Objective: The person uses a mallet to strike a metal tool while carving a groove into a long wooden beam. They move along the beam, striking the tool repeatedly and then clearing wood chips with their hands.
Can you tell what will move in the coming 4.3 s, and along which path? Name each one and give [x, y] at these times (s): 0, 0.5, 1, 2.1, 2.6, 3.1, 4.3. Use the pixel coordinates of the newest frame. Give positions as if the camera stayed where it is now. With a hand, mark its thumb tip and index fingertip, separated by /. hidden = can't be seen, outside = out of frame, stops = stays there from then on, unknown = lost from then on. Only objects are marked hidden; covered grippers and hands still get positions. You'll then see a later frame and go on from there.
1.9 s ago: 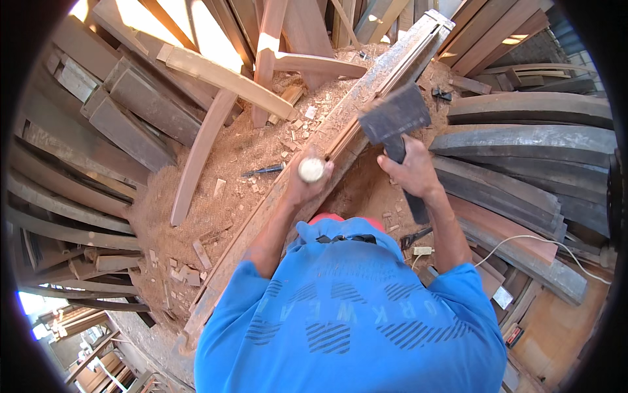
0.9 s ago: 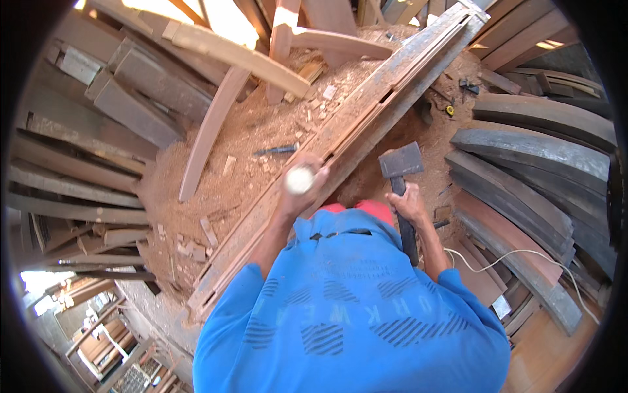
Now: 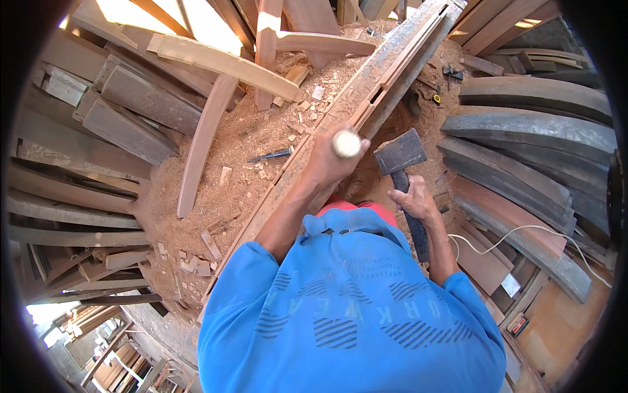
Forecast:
dark axe-head mallet: [400, 162] [401, 166] [422, 149] [381, 122] [412, 147] [411, 151] [416, 150]
wooden-handled chisel: [345, 144] [360, 134] [326, 106] [326, 145] [378, 96] [363, 109] [286, 109]
left hand: [366, 139]/[354, 138] [377, 133]/[371, 125] [350, 105]/[334, 101] [352, 141]/[342, 137] [389, 104]/[382, 98] [375, 118]/[371, 111] [320, 108]/[307, 104]
right hand: [390, 192]/[398, 194] [386, 194]/[393, 198] [396, 176]/[404, 177] [380, 149]/[391, 134] [383, 174]/[391, 178] [381, 176]/[387, 178] [385, 173]/[392, 174]

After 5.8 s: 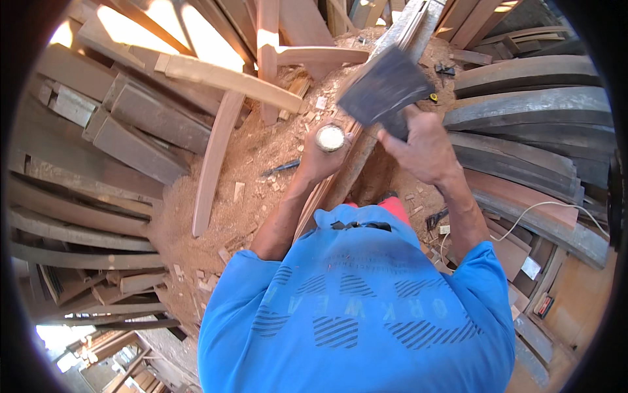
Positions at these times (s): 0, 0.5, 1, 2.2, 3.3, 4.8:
dark axe-head mallet: [388, 96] [524, 83] [419, 116] [413, 120] [329, 135] [460, 127]
wooden-handled chisel: [330, 139] [338, 127] [343, 133] [392, 158] [261, 181] [261, 181]
long grooved wooden beam: [328, 177] [328, 177] [328, 177] [328, 177] [319, 164] [362, 146]
left hand: [354, 136]/[347, 134] [355, 134]/[345, 135] [360, 129]/[353, 126] [422, 215]/[421, 209] [320, 177]/[311, 167] [344, 142]/[377, 153]
right hand: [382, 135]/[385, 114] [497, 66]/[492, 43] [396, 154]/[407, 152] [400, 154]/[399, 152] [333, 174]/[332, 164] [440, 145]/[438, 153]

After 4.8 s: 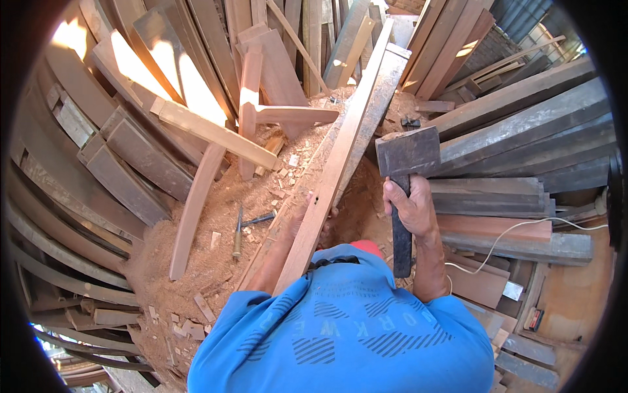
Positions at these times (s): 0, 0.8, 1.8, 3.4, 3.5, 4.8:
dark axe-head mallet: [405, 164] [399, 148] [359, 176] [340, 180] [336, 176] [269, 154]
wooden-handled chisel: [237, 232] [237, 232] [237, 232] [237, 232] [237, 232] [243, 218]
long grooved wooden beam: [325, 192] [329, 215] [329, 214] [298, 224] stops
left hand: [310, 189]/[340, 199] [326, 202]/[338, 207] [319, 205]/[341, 217] [302, 249]/[287, 231] [303, 248]/[288, 229] [250, 206]/[241, 208]
right hand: [388, 181]/[389, 190] [388, 173]/[393, 168] [367, 194]/[373, 179] [339, 203]/[349, 197] [337, 198]/[344, 190] [282, 164]/[286, 162]

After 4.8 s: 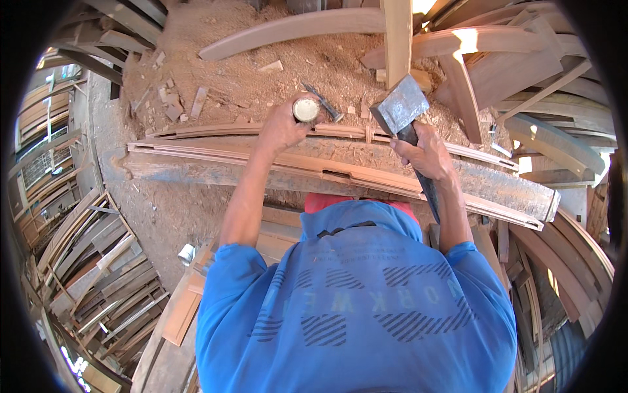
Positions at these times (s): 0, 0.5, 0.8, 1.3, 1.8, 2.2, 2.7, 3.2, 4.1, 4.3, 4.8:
dark axe-head mallet: [402, 116] [455, 215] [471, 270] [463, 291] [455, 282] [452, 279] [287, 226] [256, 196] [389, 161] [388, 159] [380, 117]
wooden-handled chisel: [305, 110] [276, 174] [311, 169] [299, 189] [306, 176] [267, 223] [290, 229] [289, 200] [274, 168] [278, 172] [304, 215]
left hand: [321, 118]/[314, 104] [284, 139]/[279, 142] [340, 160]/[333, 156] [330, 180]/[322, 173] [319, 174]/[309, 152] [278, 186]/[268, 193] [300, 189]/[290, 194] [295, 167]/[289, 177] [237, 141]/[235, 145] [247, 139]/[244, 143] [311, 174]/[302, 183]
right hand: [393, 145]/[399, 142] [407, 231]/[415, 215] [417, 277]/[434, 256] [405, 298]/[426, 270] [386, 301]/[406, 264] [389, 321]/[390, 267] [316, 249]/[313, 236] [263, 288]/[243, 254] [397, 186]/[397, 170] [398, 181]/[399, 166] [375, 171]/[371, 144]

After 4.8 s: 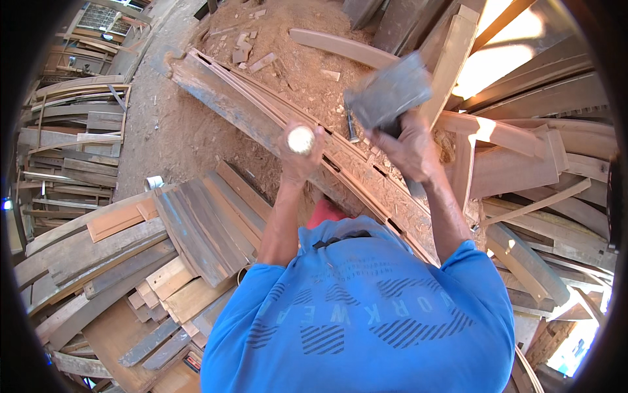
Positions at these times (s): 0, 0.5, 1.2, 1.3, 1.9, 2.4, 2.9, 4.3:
dark axe-head mallet: [391, 103] [368, 131] [380, 188] [377, 189] [377, 189] [374, 185] [377, 184] [372, 127]
wooden-handled chisel: [301, 141] [303, 157] [296, 125] [308, 130] [291, 122] [305, 180] [280, 144] [324, 148]
left hand: [321, 127]/[312, 129] [321, 141]/[312, 144] [297, 95]/[293, 101] [318, 108]/[310, 113] [302, 104]/[296, 107] [340, 160]/[324, 151] [293, 143]/[280, 137] [351, 152]/[345, 135]
right hand: [370, 134]/[376, 122] [361, 159]/[366, 153] [375, 209]/[386, 204] [373, 211]/[386, 206] [374, 210]/[384, 201] [373, 207]/[382, 197] [375, 205]/[382, 195] [375, 161]/[376, 148]

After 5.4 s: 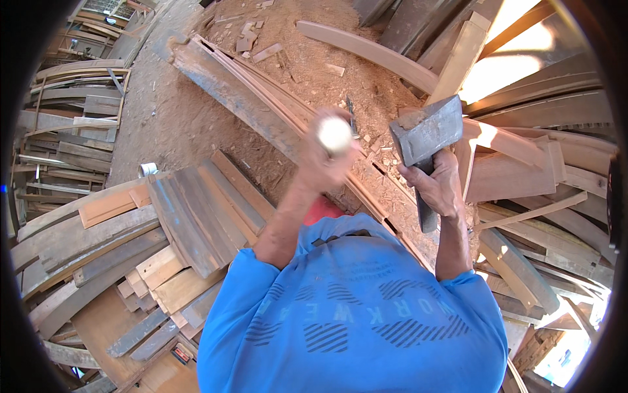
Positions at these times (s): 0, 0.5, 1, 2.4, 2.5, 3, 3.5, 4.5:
dark axe-head mallet: [426, 140] [409, 108] [319, 119] [337, 67] [338, 48] [326, 93] [372, 187] [367, 187]
wooden-handled chisel: [333, 136] [274, 116] [293, 147] [258, 119] [268, 120] [270, 115] [294, 117] [324, 140]
left hand: [362, 154]/[354, 132] [297, 102]/[288, 108] [315, 131]/[304, 122] [274, 104]/[273, 110] [281, 106]/[278, 110] [286, 107]/[278, 108] [288, 86]/[283, 88] [336, 150]/[320, 138]
right hand: [399, 170]/[403, 153] [374, 151]/[379, 121] [328, 129]/[338, 121] [331, 108]/[339, 101] [324, 99]/[338, 92] [333, 128]/[342, 123] [371, 206]/[380, 198] [366, 208]/[378, 198]

